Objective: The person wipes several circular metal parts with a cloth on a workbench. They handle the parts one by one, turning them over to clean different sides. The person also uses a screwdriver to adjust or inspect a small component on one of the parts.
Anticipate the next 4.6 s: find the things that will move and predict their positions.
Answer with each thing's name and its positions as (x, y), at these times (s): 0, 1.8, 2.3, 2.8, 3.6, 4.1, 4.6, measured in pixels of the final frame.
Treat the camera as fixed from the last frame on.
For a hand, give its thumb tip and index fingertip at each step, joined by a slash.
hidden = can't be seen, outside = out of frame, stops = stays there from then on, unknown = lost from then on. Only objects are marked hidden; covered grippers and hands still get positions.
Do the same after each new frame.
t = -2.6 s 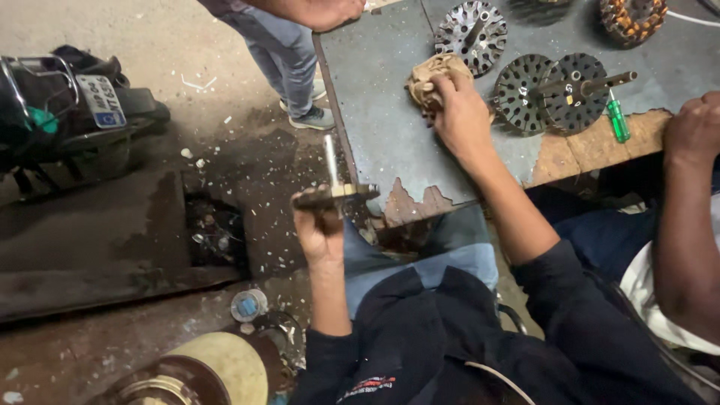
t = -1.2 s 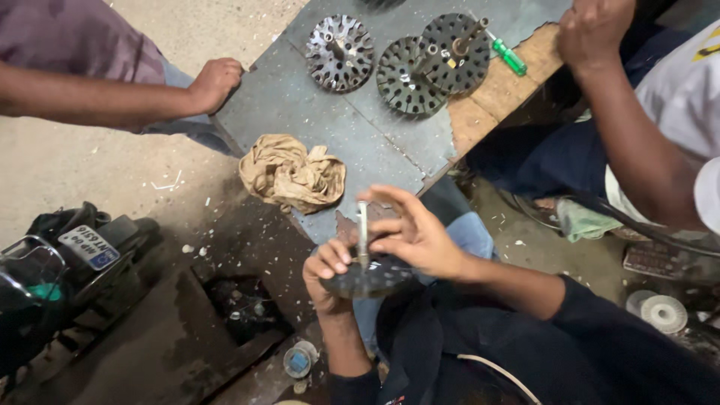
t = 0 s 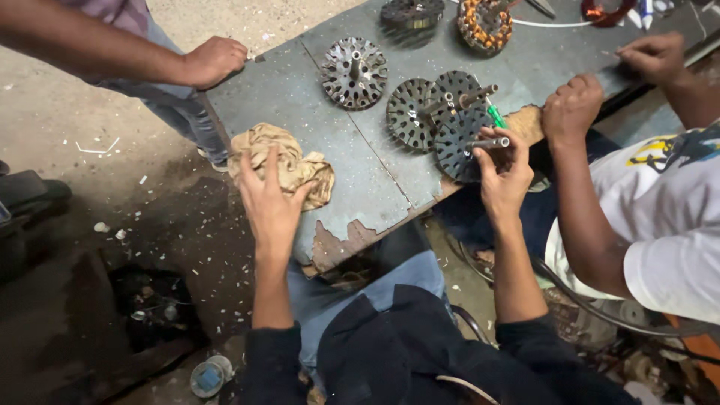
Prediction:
beige cloth rag: (281, 166) (367, 147) (367, 147) (367, 147) (351, 135) (356, 165) (369, 191)
dark slotted metal disc with shaft: (465, 146) (470, 160) stops
dark slotted metal disc with shaft: (412, 15) (412, 15) (413, 24) (375, 44) (297, 222) (275, 198) (294, 209)
left hand: (313, 187)/(271, 144) (366, 214)/(338, 184) (362, 217)/(340, 193) (354, 222)/(347, 205) (283, 225)/(269, 213) (257, 205)/(244, 195) (275, 213)/(266, 205)

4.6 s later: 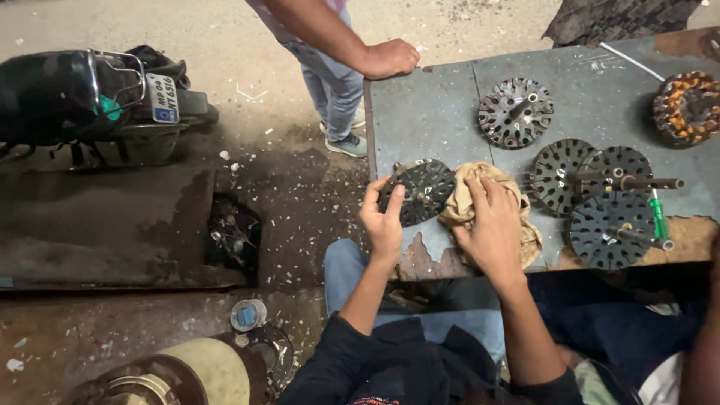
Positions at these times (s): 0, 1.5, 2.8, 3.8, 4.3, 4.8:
beige cloth rag: (486, 208) (450, 198) (440, 194) (445, 207) (427, 197) (434, 212)
dark slotted metal disc with shaft: (420, 191) (419, 186) (409, 190) (424, 186) (442, 168) (428, 178)
right hand: (448, 221)/(472, 177) (445, 215)/(444, 187) (442, 220)/(441, 196) (440, 230)/(438, 204) (421, 220)/(416, 188) (441, 236)/(431, 213)

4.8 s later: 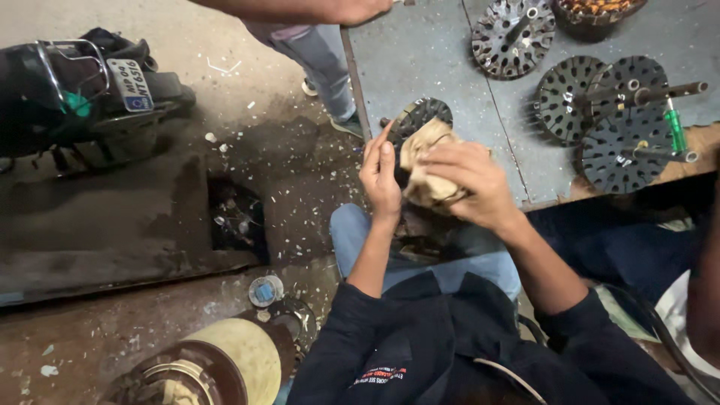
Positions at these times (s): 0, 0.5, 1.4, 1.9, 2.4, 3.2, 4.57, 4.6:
beige cloth rag: (432, 163) (444, 170) (442, 132) (429, 169) (466, 141) (453, 145) (470, 94) (493, 110)
dark slotted metal disc with shaft: (419, 128) (419, 133) (408, 141) (420, 131) (416, 137) (428, 162) (378, 141) (372, 141)
left hand: (386, 143)/(391, 125) (387, 143)/(392, 124) (382, 145)/(387, 127) (382, 145)/(389, 128) (385, 143)/(390, 126) (414, 149)/(406, 119) (339, 145)/(356, 129) (335, 146)/(354, 129)
right hand: (441, 189)/(428, 166) (444, 200)/(431, 170) (440, 160)/(431, 125) (428, 198)/(413, 168) (455, 169)/(451, 135) (449, 146)/(449, 113) (434, 144)/(462, 94) (427, 154)/(450, 105)

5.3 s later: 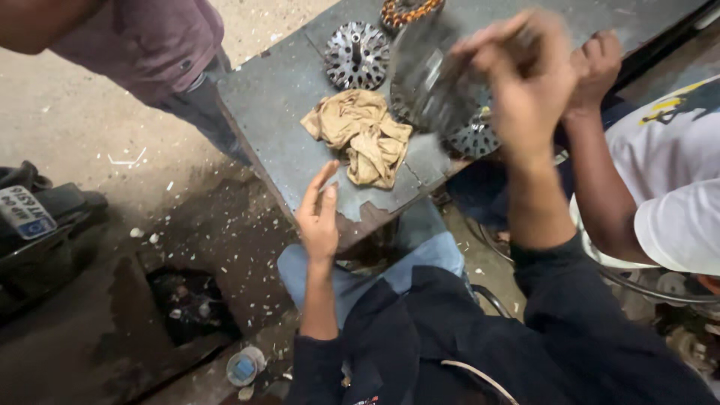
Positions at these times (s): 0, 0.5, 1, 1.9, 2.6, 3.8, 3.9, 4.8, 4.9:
dark slotted metal disc with shaft: (430, 77) (500, 24) (484, 21) stops
shiny silver slotted disc with shaft: (357, 56) (357, 56) (357, 56) (310, 49) (322, 199) (325, 189) (330, 187) (331, 186) (335, 184)
green-handled screwdriver: (505, 96) (505, 96) (511, 90) hidden (334, 215) (305, 211) (305, 213) (301, 231) (303, 225)
left hand: (331, 188)/(329, 166) (342, 188)/(339, 173) (349, 157)/(347, 142) (272, 38)/(270, 33) (275, 189)/(287, 181) (293, 197)/(301, 177) (292, 197)/(300, 177) (304, 200)/(300, 186) (305, 200)/(301, 187)
right hand: (482, 56)/(494, 49) outside (510, 78)/(525, 50) (468, 198)/(467, 180) (340, 190)/(330, 172) (338, 175)/(336, 168) (356, 164)/(355, 160) (355, 222)/(330, 205) (358, 224)/(328, 204)

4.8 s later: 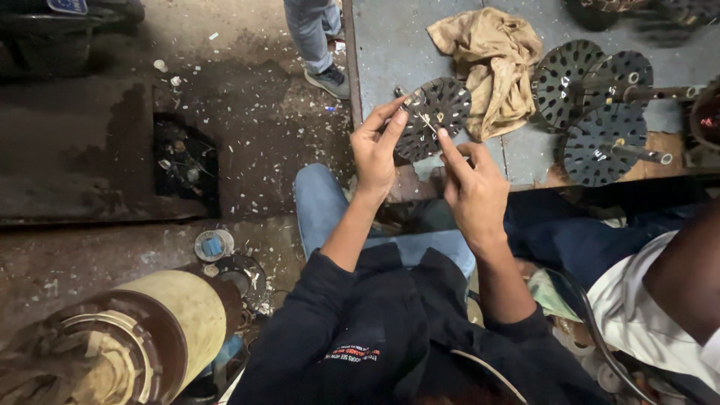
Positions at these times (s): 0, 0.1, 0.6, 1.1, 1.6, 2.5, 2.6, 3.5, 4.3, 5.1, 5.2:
shiny silver slotted disc with shaft: (432, 118) (436, 117) (459, 116) (456, 124) (451, 105) (450, 107) (450, 103) (459, 102) (447, 109) (444, 114) (440, 120)
green-handled screwdriver: (439, 137) (444, 133) hidden hidden hidden hidden hidden hidden hidden (503, 116) (499, 116)
left hand: (403, 117)/(406, 101) (404, 117)/(404, 102) (414, 119)/(427, 112) (416, 120)/(421, 113) (413, 114)/(419, 102) (419, 116)/(422, 101) (419, 115)/(423, 100) (426, 113)/(432, 99) (414, 121)/(415, 108) (420, 125)/(412, 105) (417, 121)/(410, 101)
right hand: (447, 164)/(441, 133) (450, 167)/(442, 131) (437, 174)/(454, 129) (431, 163)/(451, 125) (429, 162)/(444, 119) (447, 154)/(447, 107) (441, 156)/(449, 108) (439, 155)/(453, 108) (480, 121)/(464, 103) (513, 143)/(509, 116) (513, 142)/(511, 117)

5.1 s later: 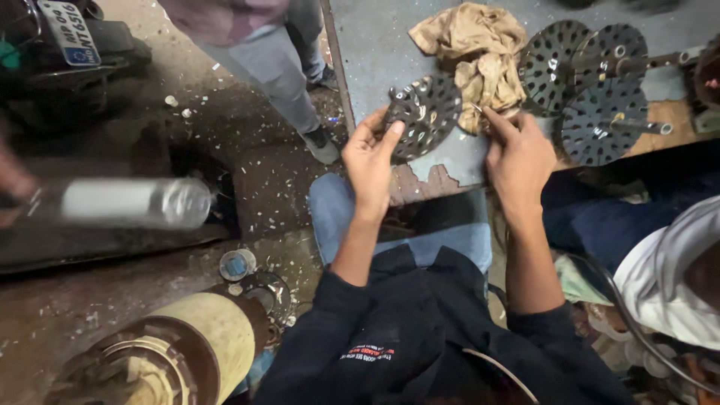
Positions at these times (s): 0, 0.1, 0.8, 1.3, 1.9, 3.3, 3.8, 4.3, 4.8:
green-handled screwdriver: (484, 110) (479, 111) (419, 123) (434, 175) (408, 129) (409, 121) (434, 188) (489, 170) (477, 165)
left hand: (401, 128)/(392, 109) (398, 125)/(390, 106) (408, 121)/(403, 99) (413, 121)/(410, 97) (414, 124)/(409, 99) (418, 128)/(412, 98) (420, 127)/(410, 97) (414, 124)/(404, 105) (413, 127)/(405, 103)
right hand: (498, 136)/(490, 110) (497, 135)/(491, 110) (434, 155)/(422, 122) (415, 168)/(413, 145) (400, 178)/(401, 172) (397, 179)/(401, 179) (418, 173)/(430, 187) (462, 159)/(497, 165) (452, 160)/(485, 164)

